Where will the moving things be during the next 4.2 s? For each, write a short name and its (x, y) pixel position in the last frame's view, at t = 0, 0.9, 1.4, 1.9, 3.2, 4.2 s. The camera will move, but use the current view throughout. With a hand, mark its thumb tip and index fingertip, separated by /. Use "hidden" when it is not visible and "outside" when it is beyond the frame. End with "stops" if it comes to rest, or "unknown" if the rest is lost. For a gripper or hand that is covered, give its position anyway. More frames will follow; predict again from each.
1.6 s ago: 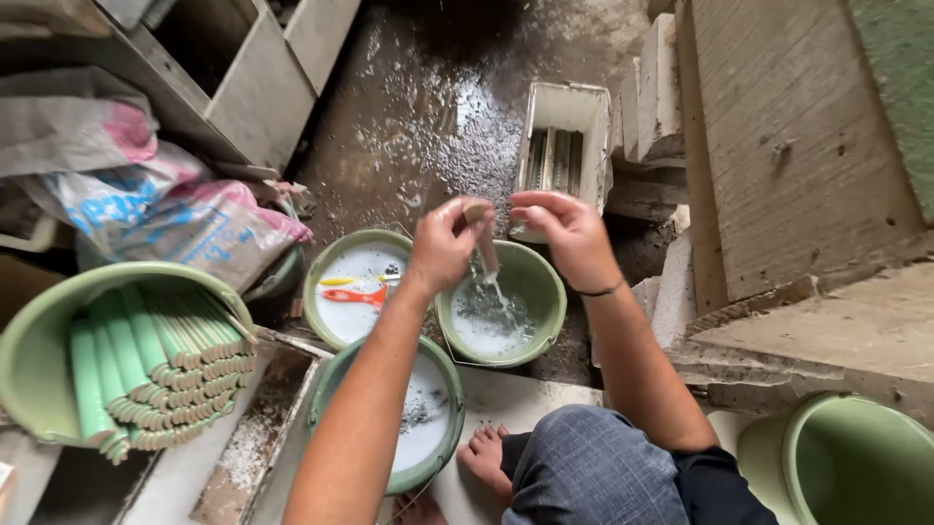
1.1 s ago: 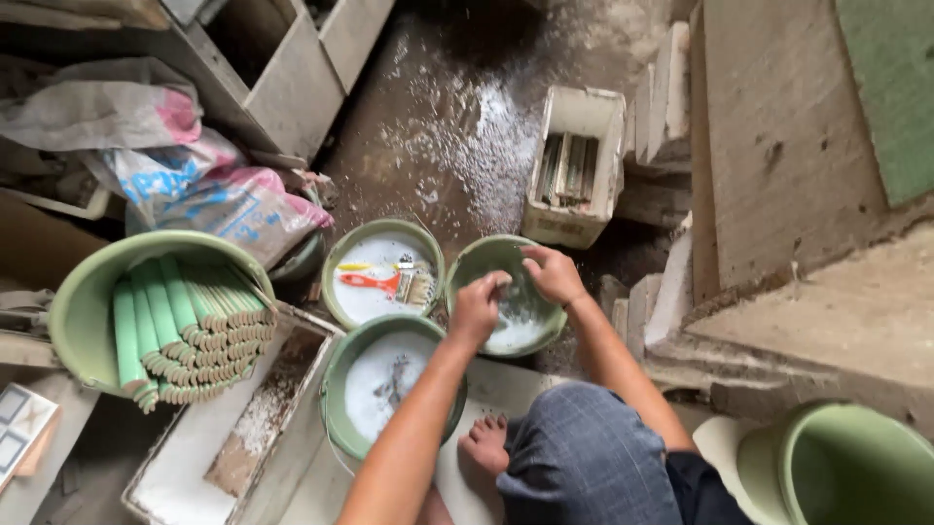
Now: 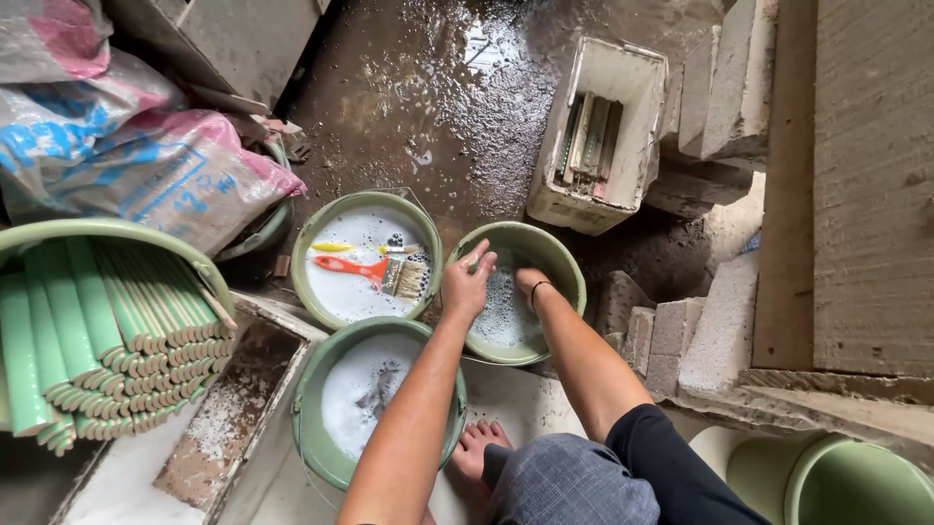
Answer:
green ceramic tile trim strip: (476, 268) (510, 296) (497, 312) (492, 312) outside (161, 322)
left hand: (497, 257)/(488, 242) (530, 266)/(541, 257) (504, 304)/(509, 297) (498, 302)/(503, 296) (64, 326)/(49, 325) (224, 329)/(207, 293)
right hand: (512, 278)/(511, 280) (587, 234)/(579, 230) (514, 272)/(507, 265) (508, 278)/(502, 268) (352, 268)/(339, 260) (335, 385)/(326, 368)

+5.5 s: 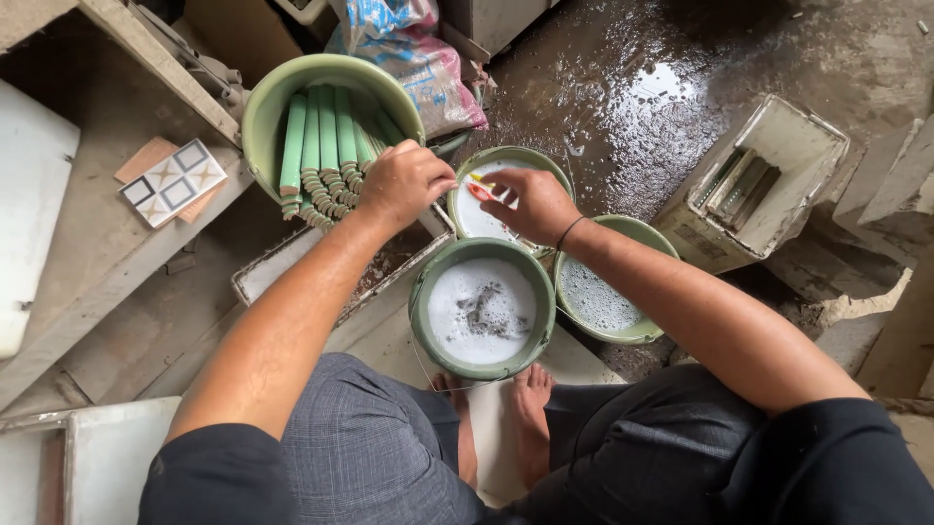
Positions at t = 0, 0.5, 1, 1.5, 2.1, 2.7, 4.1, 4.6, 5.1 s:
orange-handled paintbrush: (483, 194) (483, 194) (483, 194) (483, 194) (483, 194) (483, 194) (483, 194) (537, 170) (538, 181)
left hand: (455, 183)/(451, 177) (481, 192)/(474, 186) (463, 190)/(457, 183) (463, 201)/(458, 191) (475, 300)/(473, 300) (477, 328)/(472, 328) (486, 219)/(487, 222) (498, 197)/(500, 197) (496, 176)/(503, 171)
right hand: (483, 207)/(480, 182) (499, 192)/(496, 188) (545, 167)/(540, 165) (720, 161)/(691, 115) (553, 184)/(547, 174) (492, 345)/(496, 332) (500, 218)/(501, 203) (536, 187)/(537, 183) (529, 193)/(533, 196)

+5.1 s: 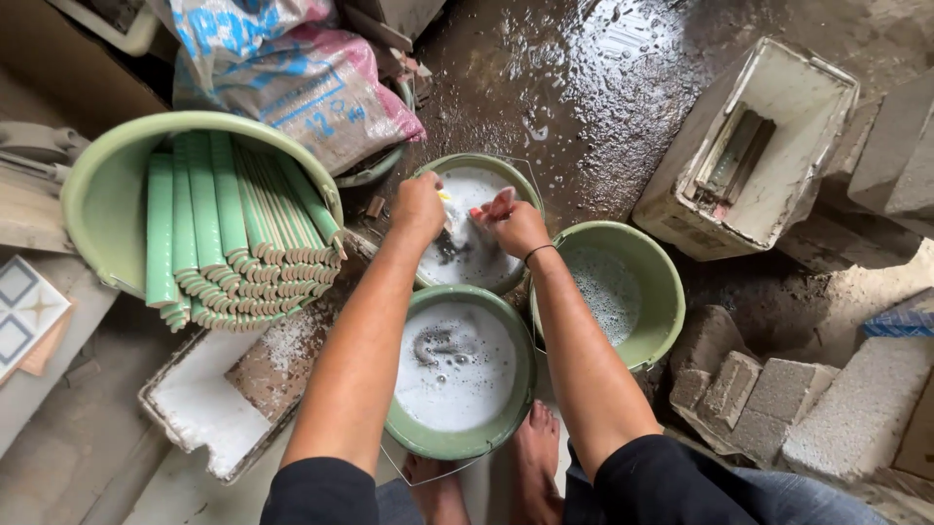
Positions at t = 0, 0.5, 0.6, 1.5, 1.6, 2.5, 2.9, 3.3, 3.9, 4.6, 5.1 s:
green ceramic tile trim strip with tan back: (444, 226) (449, 220) (460, 218) (486, 226) (481, 228) (475, 225) (478, 224) (445, 232) stops
orange-handled paintbrush: (485, 213) (495, 202) (508, 199) (564, 166) (545, 182) (528, 175) (538, 184) (496, 202) (493, 223) (497, 216) (493, 207)
left hand: (435, 205)/(444, 195) (451, 230)/(448, 229) (458, 227)/(460, 217) (484, 229)/(487, 225) (484, 233)/(486, 229) (477, 231)/(481, 228) (471, 229)/(478, 227) (441, 209)/(444, 201) (409, 207)/(410, 187) (418, 205)/(412, 178) (430, 209)/(425, 183)
right hand: (480, 216)/(485, 218) (487, 206)/(492, 207) (507, 199)/(507, 191) (542, 165)/(553, 167) (534, 170)/(538, 171) (517, 169)/(526, 168) (537, 174)/(538, 174) (483, 206)/(490, 204) (482, 220)/(491, 215) (490, 215)/(496, 210) (492, 206)/(497, 198)

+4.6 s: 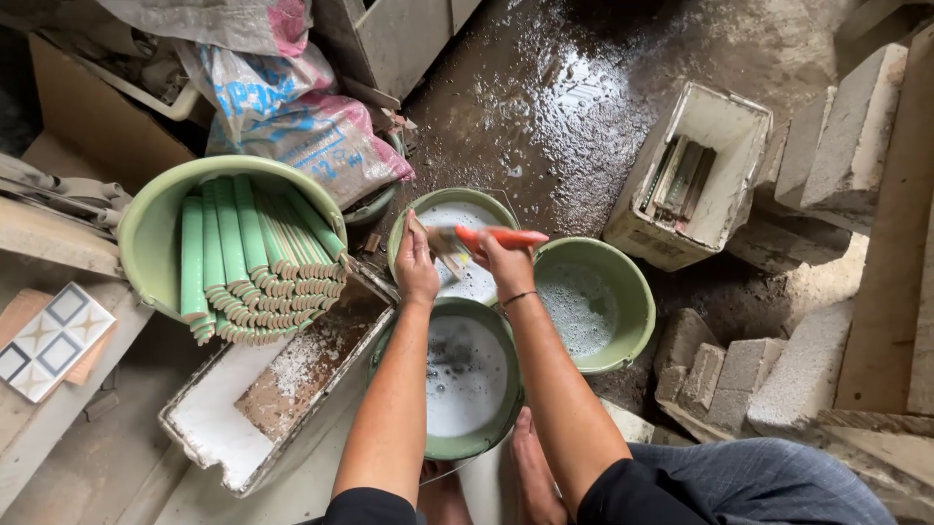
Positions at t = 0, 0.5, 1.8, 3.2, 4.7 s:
green ceramic tile trim strip with tan back: (436, 248) (438, 250) (435, 244) (414, 228) (418, 224)
orange-handled paintbrush: (482, 238) (478, 229) (487, 244) (510, 241) (500, 227)
left hand: (413, 228)/(406, 207) (423, 231)/(418, 209) (415, 232)/(412, 208) (353, 222)/(360, 199) (362, 215)/(371, 193)
right hand: (475, 232)/(480, 229) (476, 223)/(479, 219) (485, 240)/(487, 236) (507, 239)/(505, 233) (497, 225)/(495, 220)

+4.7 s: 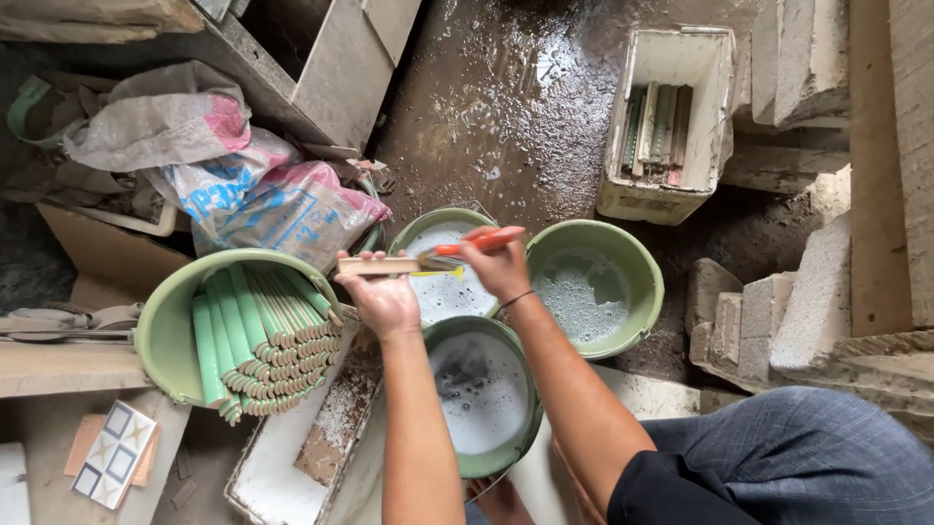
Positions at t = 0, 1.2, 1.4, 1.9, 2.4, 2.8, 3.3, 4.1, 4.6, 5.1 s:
green ceramic tile trim strip with tan back: (391, 265) (368, 268) (362, 262) (369, 249) (389, 251) (395, 254) (393, 253) (414, 240) (420, 251) (421, 240)
orange-handled paintbrush: (467, 245) (493, 239) (492, 238) (510, 224) (495, 226) (506, 225) (499, 231) (473, 245) (480, 233) (474, 241)
left hand: (335, 275)/(341, 251) (293, 290)/(302, 264) (302, 281)/(318, 248) (379, 242)/(379, 235) (397, 237)/(402, 238) (404, 242)/(407, 241) (412, 246)/(404, 242) (391, 251)/(419, 225) (404, 249)/(446, 255) (406, 257)/(423, 240)
right hand: (463, 245)/(461, 239) (491, 230)/(491, 228) (495, 228)/(493, 227) (518, 218)/(519, 215) (497, 221)/(499, 218) (505, 218)/(506, 215) (502, 225)/(503, 222) (468, 241)/(469, 236) (479, 224)/(483, 219) (470, 232)/(474, 228)

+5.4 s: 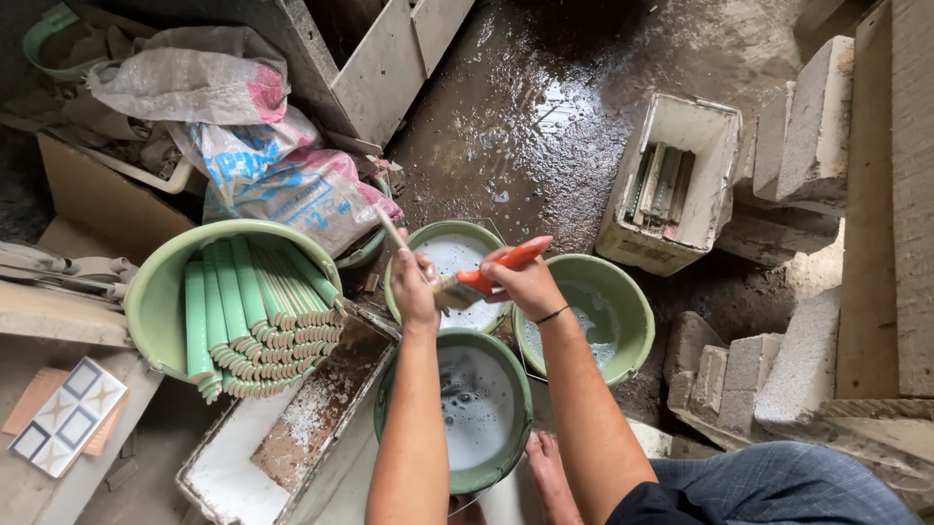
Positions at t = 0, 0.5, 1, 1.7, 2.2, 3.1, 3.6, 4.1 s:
green ceramic tile trim strip with tan back: (400, 244) (397, 250) (384, 256) (408, 244) (390, 256) (401, 258) (350, 261) (354, 315)
orange-handled paintbrush: (483, 277) (473, 265) (477, 271) (473, 263) (469, 271) (437, 254) (457, 262) (474, 257)
left hand: (400, 249)/(402, 229) (401, 257)/(403, 235) (372, 258)/(374, 235) (402, 248)/(408, 223) (376, 257)/(377, 233) (406, 261)/(407, 250) (344, 260)/(337, 238) (346, 312)/(342, 288)
right hand: (482, 266)/(483, 264) (476, 256)/(477, 253) (479, 260)/(481, 260) (483, 255)/(482, 253) (473, 261)/(473, 260) (461, 249)/(458, 248) (465, 247)/(463, 253) (434, 415)/(443, 412)

